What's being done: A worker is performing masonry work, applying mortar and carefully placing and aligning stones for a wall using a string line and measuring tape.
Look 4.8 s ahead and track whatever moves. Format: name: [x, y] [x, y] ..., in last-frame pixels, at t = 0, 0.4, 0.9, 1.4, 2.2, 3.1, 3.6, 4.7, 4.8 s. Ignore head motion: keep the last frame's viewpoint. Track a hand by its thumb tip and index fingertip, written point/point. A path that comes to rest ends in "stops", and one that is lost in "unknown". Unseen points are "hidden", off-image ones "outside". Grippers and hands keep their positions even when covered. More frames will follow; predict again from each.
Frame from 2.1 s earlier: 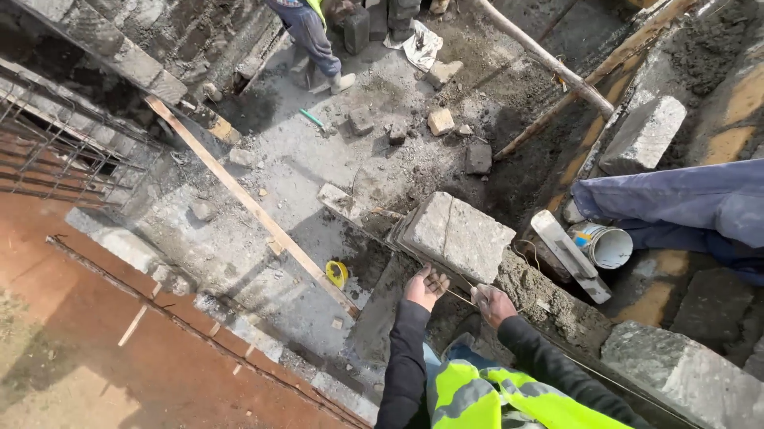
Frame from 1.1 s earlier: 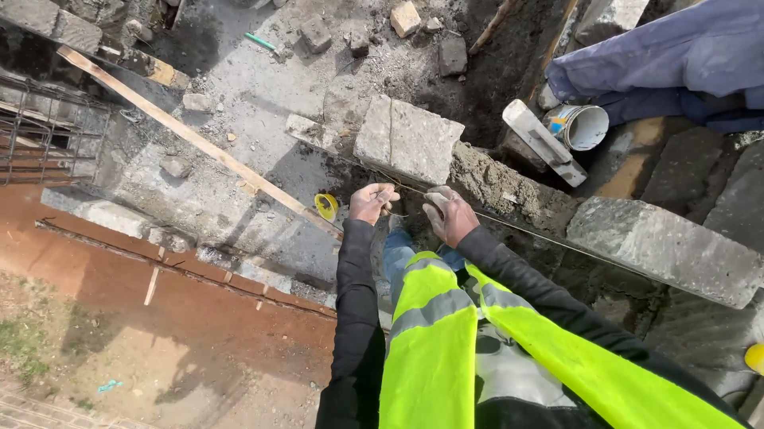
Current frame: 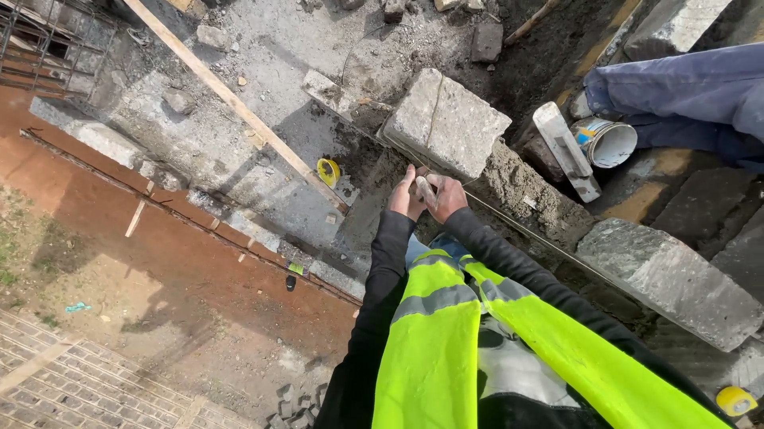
yellow mason's string line: [472, 197] [485, 206] [503, 218] [477, 204] [422, 172] [467, 193] [489, 204] [457, 171] [455, 173]
left hand: [416, 166]/[423, 168] [428, 161]/[427, 159] [431, 163]/[433, 163] [426, 170]/[428, 164] [427, 166]/[426, 165] [402, 181]/[396, 180] [426, 157]/[434, 155] [437, 156]/[440, 150] [436, 156]/[440, 150]
right hand: [417, 180]/[422, 179] [426, 177]/[432, 181] [439, 183]/[439, 173] [413, 165]/[415, 166] [415, 155]/[419, 157] [415, 173]/[412, 177] [425, 178]/[427, 175] [438, 117]/[441, 116] [438, 118]/[441, 117]

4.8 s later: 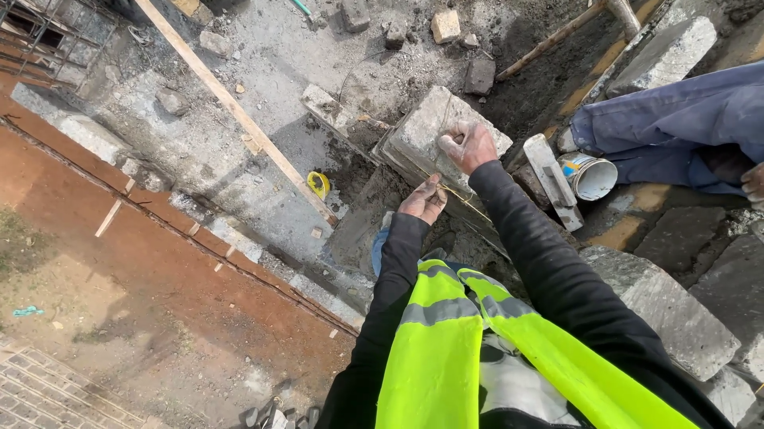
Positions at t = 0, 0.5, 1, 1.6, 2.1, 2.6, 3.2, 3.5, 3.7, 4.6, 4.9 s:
yellow mason's string line: [455, 195] [457, 195] [458, 196] [443, 186] [432, 179] [471, 198] [456, 186] [457, 182] [459, 182] [453, 184] [451, 185]
left hand: [437, 178]/[440, 173] [436, 177]/[438, 173] [436, 178]/[435, 176] [428, 173]/[429, 172] [426, 164]/[428, 163] [426, 171]/[418, 163] [430, 171]/[424, 168] [435, 166]/[433, 164] [436, 164]/[434, 162] [436, 165]/[428, 170] [436, 165]/[426, 170]
right hand: [443, 142]/[446, 142] [446, 137]/[447, 139] [443, 127]/[447, 130] [440, 199]/[445, 197] [421, 190]/[426, 200] [427, 160]/[429, 165] [433, 142]/[437, 140] [442, 128]/[449, 126] [444, 127]/[447, 126] [437, 133]/[440, 133] [434, 138]/[438, 137]

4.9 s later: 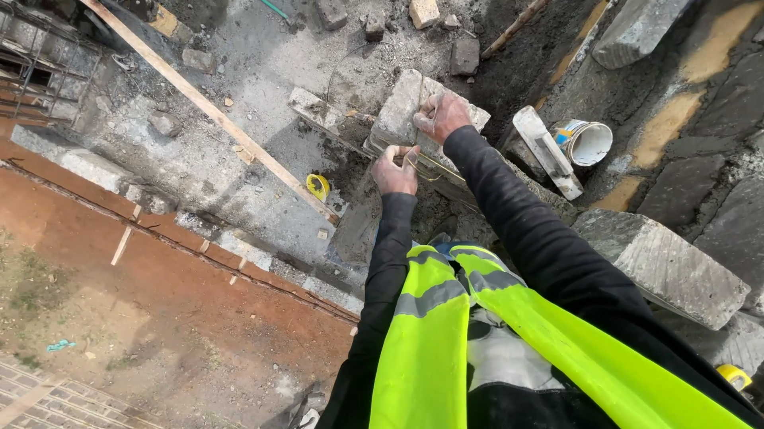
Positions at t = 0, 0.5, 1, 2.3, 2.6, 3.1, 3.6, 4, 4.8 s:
yellow mason's string line: [437, 164] [486, 192] [510, 203] [465, 179] [459, 177] [447, 168] [440, 171] [440, 171] [493, 208]
left hand: [419, 146]/[410, 152] [417, 146]/[416, 145] [417, 152]/[412, 144] [423, 148]/[413, 148] [397, 150]/[405, 156] [413, 150]/[419, 150] [409, 155]/[417, 152] [409, 151]/[410, 157] [389, 155]/[387, 167]
right hand: [415, 119]/[419, 118] [417, 170]/[414, 166] [427, 134]/[422, 141] [396, 205]/[403, 203] [402, 205]/[406, 199] [423, 131]/[427, 129] [414, 98]/[423, 96] [420, 96]/[423, 102] [405, 158]/[406, 163]

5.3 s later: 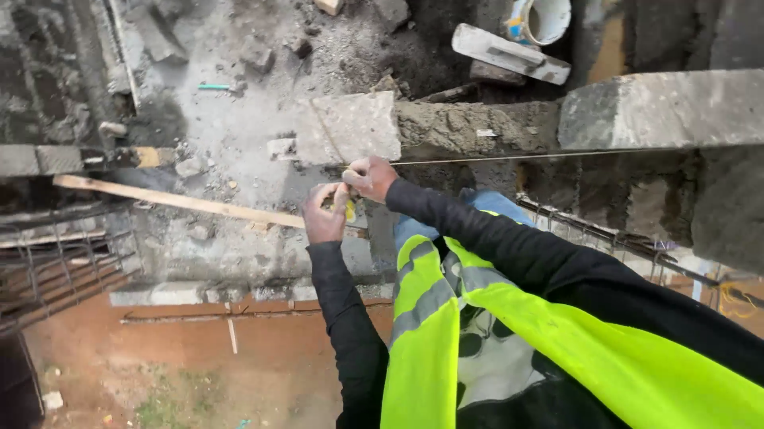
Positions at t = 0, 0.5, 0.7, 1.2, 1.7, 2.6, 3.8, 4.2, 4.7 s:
yellow mason's string line: [442, 162] [442, 172] [384, 186] [386, 167] [430, 160] [474, 149] [381, 143] [388, 118] [390, 107]
left hand: [345, 184]/[342, 187] [350, 170]/[340, 159] [353, 165]/[346, 161] [358, 157]/[353, 158] [347, 171]/[340, 166] [357, 149]/[350, 153] [364, 143]/[360, 139] [362, 115]/[337, 103] [339, 113]/[339, 94]
right hand: [344, 173]/[347, 185] [355, 176]/[355, 173] [353, 171]/[351, 167] [330, 173]/[325, 168] [331, 220]/[337, 208] [360, 149]/[353, 147] [345, 118]/[357, 94] [347, 77]/[350, 76] [334, 71]/[341, 70]

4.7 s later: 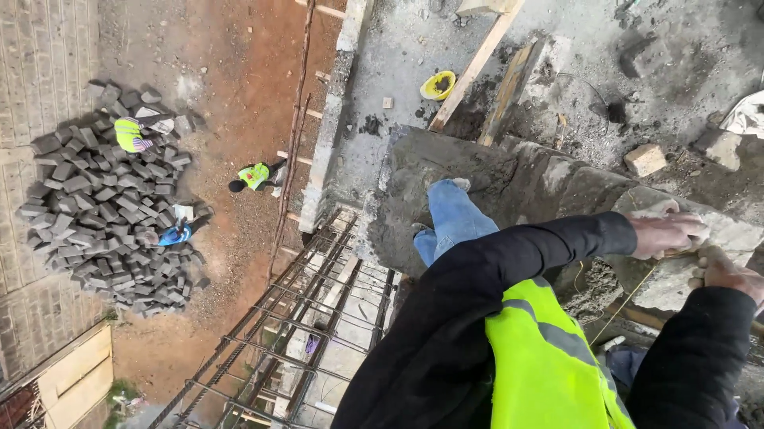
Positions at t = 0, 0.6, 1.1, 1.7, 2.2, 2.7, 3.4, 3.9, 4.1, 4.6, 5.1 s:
yellow mason's string line: [639, 286] [557, 342] [574, 302] [580, 295] [569, 285] [564, 279] [573, 315] [575, 317] [577, 290] [613, 276] [609, 281]
left hand: [674, 248]/[693, 256] [621, 248]/[617, 225] [642, 237]/[644, 219] [657, 243]/[650, 213] [640, 219]/[641, 210] [631, 229]/[636, 212] [641, 241]/[634, 218] [662, 275]/[653, 253] [643, 226]/[647, 227] [653, 242]/[648, 230] [645, 242]/[648, 236]
right hand: [706, 248]/[708, 262] [654, 226]/[650, 233] [670, 204]/[665, 214] [671, 206]/[665, 215] [653, 207]/[649, 203] [645, 188]/[634, 196] [653, 215]/[639, 223] [649, 233]/[635, 232] [626, 226]/[616, 224] [600, 240]/[591, 246] [588, 237]/[578, 247]

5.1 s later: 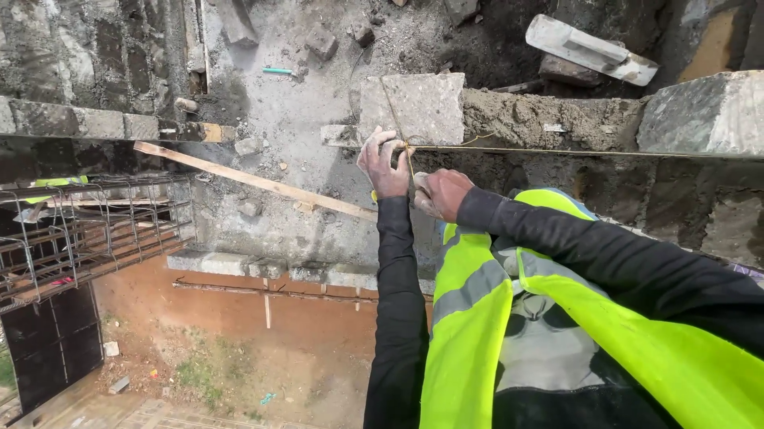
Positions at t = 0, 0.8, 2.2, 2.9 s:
yellow mason's string line: [463, 148] [478, 155] [731, 171] hidden
left hand: [411, 145]/[404, 147] [413, 152]/[402, 156] [628, 26]/outside [736, 94]/[712, 95]
right hand: [417, 203]/[432, 201] [428, 204]/[437, 201] outside outside

